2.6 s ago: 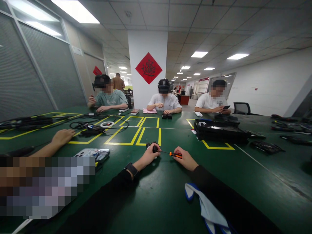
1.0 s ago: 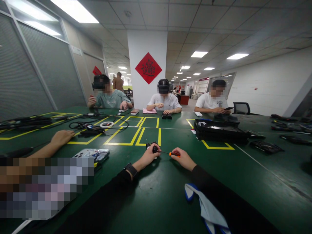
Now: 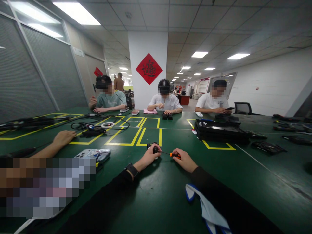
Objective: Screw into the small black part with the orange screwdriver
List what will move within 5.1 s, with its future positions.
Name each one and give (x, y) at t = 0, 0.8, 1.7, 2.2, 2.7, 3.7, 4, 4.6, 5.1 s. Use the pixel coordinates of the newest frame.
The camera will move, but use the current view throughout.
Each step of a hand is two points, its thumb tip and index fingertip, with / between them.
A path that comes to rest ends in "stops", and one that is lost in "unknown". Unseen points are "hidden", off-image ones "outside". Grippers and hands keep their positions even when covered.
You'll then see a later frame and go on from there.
orange screwdriver: (173, 155) (175, 154) (182, 149) (182, 149) (171, 156) (169, 164) stops
small black part with white label: (156, 151) (156, 152) (156, 155) (156, 154) (156, 153) (159, 158) (165, 152) (228, 150) (242, 151)
left hand: (160, 154)/(160, 150) (161, 153)/(160, 149) (158, 154)/(161, 150) (157, 149)/(159, 148) (158, 148)/(160, 147) (159, 148)/(166, 148) (162, 150)/(164, 148) (169, 160)/(172, 152) (169, 162)/(173, 158)
right hand: (174, 158)/(173, 155) (176, 157)/(176, 156) (161, 154)/(159, 154) (166, 155)/(166, 153) (173, 159)/(176, 161) (163, 163)/(159, 152) (167, 158)/(165, 150) (226, 152)/(228, 149) (239, 154)/(242, 150)

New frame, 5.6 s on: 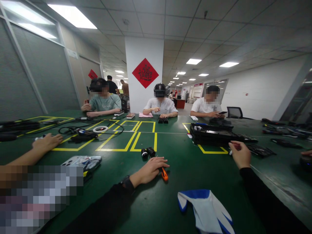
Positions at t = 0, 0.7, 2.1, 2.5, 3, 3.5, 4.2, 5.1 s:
orange screwdriver: (164, 174) (158, 162) (160, 164) (162, 174) (161, 168) stops
left hand: (159, 170)/(170, 166) (159, 166)/(162, 160) (157, 166)/(165, 162) (162, 178)/(170, 172) (152, 155)/(154, 146) (151, 157)/(154, 148) stops
right hand: (230, 144)/(232, 142) (167, 172)/(164, 165) (162, 161)/(161, 161) (184, 157)/(183, 157) (245, 154)/(245, 154) unknown

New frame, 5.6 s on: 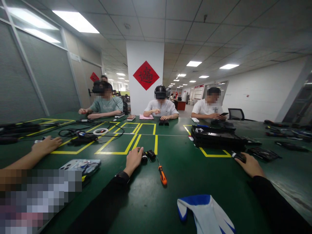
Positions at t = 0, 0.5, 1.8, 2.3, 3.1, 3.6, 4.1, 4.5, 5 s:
orange screwdriver: (162, 173) (163, 173) (173, 160) (173, 163) (170, 165) stops
small black part with white label: (144, 157) (141, 157) (161, 161) (158, 154) (151, 159) stops
left hand: (143, 149)/(141, 148) (146, 154)/(143, 155) (161, 159)/(164, 159) (160, 151)/(161, 149) (156, 161)/(157, 156) (156, 157)/(157, 157) stops
right hand: (238, 158)/(242, 153) (165, 178)/(168, 175) (168, 164)/(168, 165) (174, 159)/(169, 163) (170, 167)/(168, 167) stops

